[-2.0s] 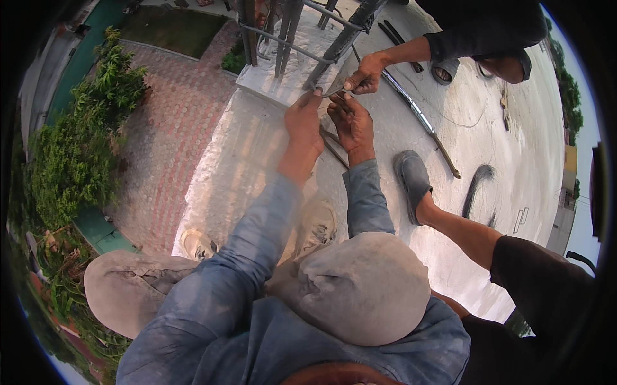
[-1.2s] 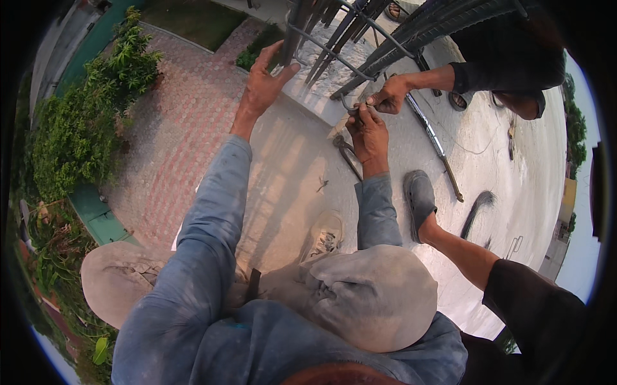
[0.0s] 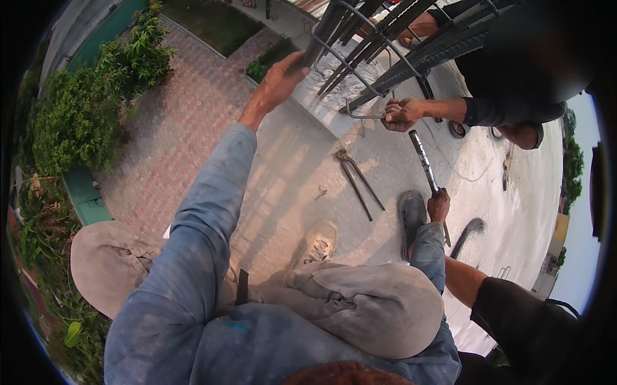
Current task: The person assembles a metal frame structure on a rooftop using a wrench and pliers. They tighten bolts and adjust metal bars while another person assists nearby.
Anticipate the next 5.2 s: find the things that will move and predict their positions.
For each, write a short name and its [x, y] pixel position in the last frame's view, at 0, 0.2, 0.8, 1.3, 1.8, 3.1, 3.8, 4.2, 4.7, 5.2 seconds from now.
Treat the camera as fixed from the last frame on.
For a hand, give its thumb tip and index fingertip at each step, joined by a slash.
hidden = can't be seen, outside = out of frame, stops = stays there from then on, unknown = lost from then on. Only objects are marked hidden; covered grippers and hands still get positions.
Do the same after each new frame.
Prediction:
rebar bending wrench with chrome pipe handle: [431, 180] [428, 193] [360, 191] [334, 165] [331, 174] [330, 215] [338, 223] [335, 233] [316, 194] outside
bent steel rebar stirrup: [353, 116] [353, 116] [353, 116] [353, 116] [353, 116] [346, 100] [346, 104] [340, 111] [335, 102] [341, 101]
left hand: [308, 70]/[306, 54] [304, 68]/[307, 55] [311, 114]/[317, 116] [298, 83]/[311, 87] [325, 98]/[336, 107] [297, 29]/[303, 37] [325, 41]/[319, 47] [323, 42]/[315, 45] [322, 41]/[320, 49] [322, 46]/[326, 50]
right hand: [436, 196]/[433, 191] [436, 204]/[433, 198] [381, 197]/[375, 192] [343, 194]/[343, 185] [327, 195]/[329, 185] [333, 235]/[340, 225] [335, 247]/[341, 239] [329, 256]/[334, 250] [321, 225]/[327, 232] outside

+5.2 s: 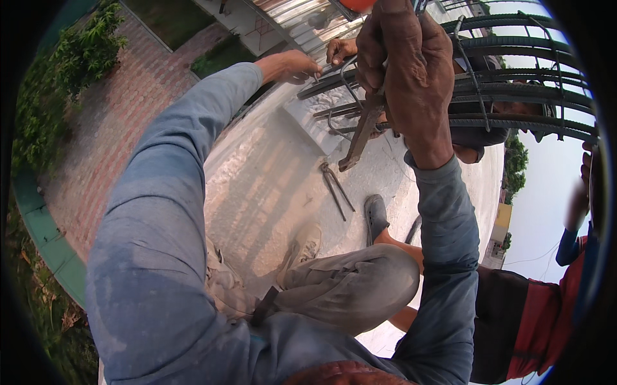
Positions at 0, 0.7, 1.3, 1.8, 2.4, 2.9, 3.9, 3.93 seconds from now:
rebar bending wrench with chrome pipe handle: [388, 67] [313, 25] [331, 37] [380, 33] [371, 163] [386, 174] [396, 159] [400, 153]
bent steel rebar stirrup: [332, 123] [322, 117] [319, 115] [316, 118] [314, 117] [311, 116] stops
left hand: [318, 70]/[320, 73] [312, 64]/[311, 69] [304, 66]/[303, 69] [298, 76]/[293, 82] [316, 59]/[313, 67] [310, 60]/[308, 66] [328, 58]/[331, 59] [329, 59]/[332, 60]
right hand: outside/[374, 36] outside outside [356, 9]/[356, 26] [343, 136]/[346, 140] [412, 287]/[412, 260] [443, 278]/[431, 265] [454, 272]/[439, 259]

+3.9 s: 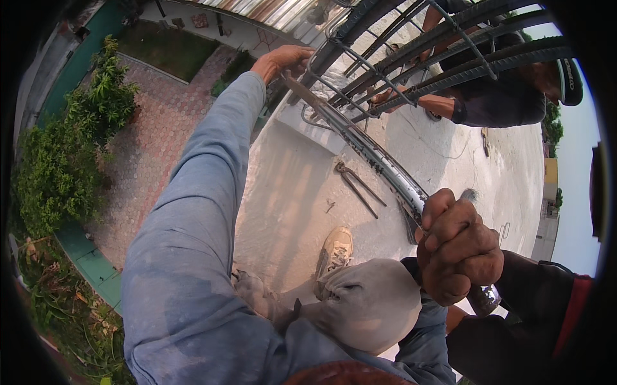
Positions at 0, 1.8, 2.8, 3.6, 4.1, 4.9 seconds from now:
rebar bending wrench with chrome pipe handle: [366, 149] [252, 22] [164, 77] [267, 28] [275, 27] [281, 26]
bent steel rebar stirrup: [306, 118] [312, 127] [312, 127] [323, 140] [326, 138] [330, 139]
left hand: [312, 55]/[317, 55] outside/[280, 3] [155, 69]/[154, 69] [206, 13]/[203, 13] [218, 14]/[218, 12] [215, 47]/[208, 42]

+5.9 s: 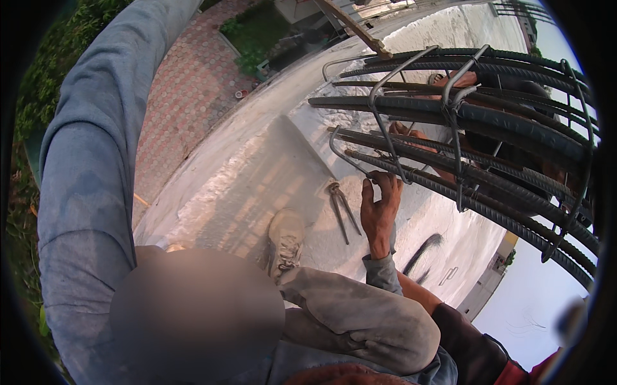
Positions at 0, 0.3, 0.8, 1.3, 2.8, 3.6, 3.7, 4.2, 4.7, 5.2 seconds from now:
rebar bending wrench with chrome pipe handle: [333, 10] [343, 12] [341, 15] [345, 22] [334, 24] [330, 26] [254, 45] [264, 67] [294, 57] [321, 66]
bent steel rebar stirrup: [343, 157] [343, 156] [335, 158] [331, 150] [349, 168] [353, 173] [352, 172] [349, 163] [344, 156] [350, 159]
left hand: outside outside outside outside outside [259, 1]/outside [247, 47]/[237, 46] [286, 81]/[269, 79] [342, 57]/[324, 64] [348, 67]/[341, 71]
right hand: [368, 184]/[371, 177] [367, 183]/[370, 176] [360, 184]/[365, 173] [354, 178]/[359, 167] [323, 147]/[330, 168] [328, 153]/[337, 176] [327, 152]/[335, 173] [328, 138]/[330, 151] [323, 135]/[326, 145] [327, 140]/[329, 153]

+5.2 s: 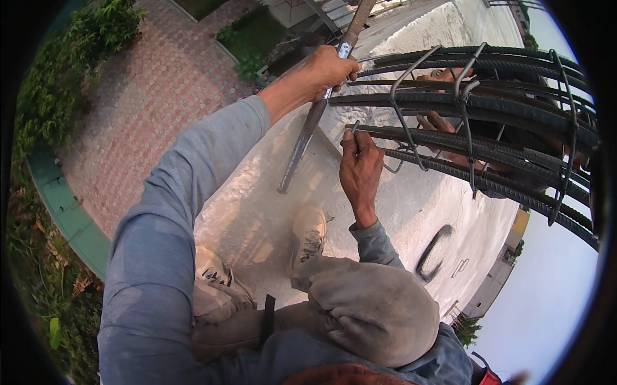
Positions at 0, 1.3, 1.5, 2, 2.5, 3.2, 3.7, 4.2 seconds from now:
rebar bending wrench with chrome pipe handle: [335, 67] [310, 72] [305, 71] [314, 72] [315, 75] [315, 78] [319, 76] [327, 98]
bent steel rebar stirrup: [369, 152] [368, 149] [364, 146] [368, 151] [365, 149] [358, 139] [365, 148] [366, 148]
left hand: [361, 68]/[354, 72] [336, 63]/[331, 60] [329, 60]/[325, 58] [343, 63]/[336, 63] [345, 61]/[339, 64] [346, 63]/[339, 65] [344, 62]/[338, 63] [322, 36]/[345, 58]
right hand: [347, 135]/[350, 148] [332, 131]/[334, 133] [329, 132]/[330, 133] [340, 142]/[343, 136] [362, 161]/[371, 148] [399, 137]/[389, 128] [307, 143]/[314, 131] [319, 142]/[319, 148]

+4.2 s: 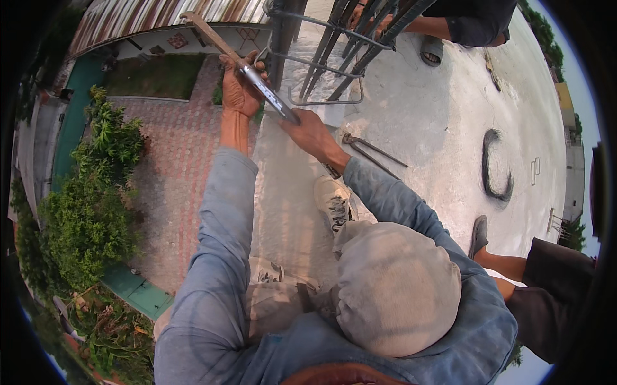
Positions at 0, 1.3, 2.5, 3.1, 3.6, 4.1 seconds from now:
rebar bending wrench with chrome pipe handle: [264, 90] [418, 172] [415, 133] [422, 134] stops
bent steel rebar stirrup: [326, 102] [311, 104] [306, 102] [313, 96] stops
left hand: [225, 57]/[257, 56] [257, 46]/[263, 45] [257, 48]/[261, 44] [257, 59]/[260, 58] [288, 88]/[279, 67] [281, 82]/[275, 71]
right hand: [281, 123]/[292, 128] [410, 183]/[417, 190] [419, 147]/[419, 144] [424, 148]/[429, 149] stops

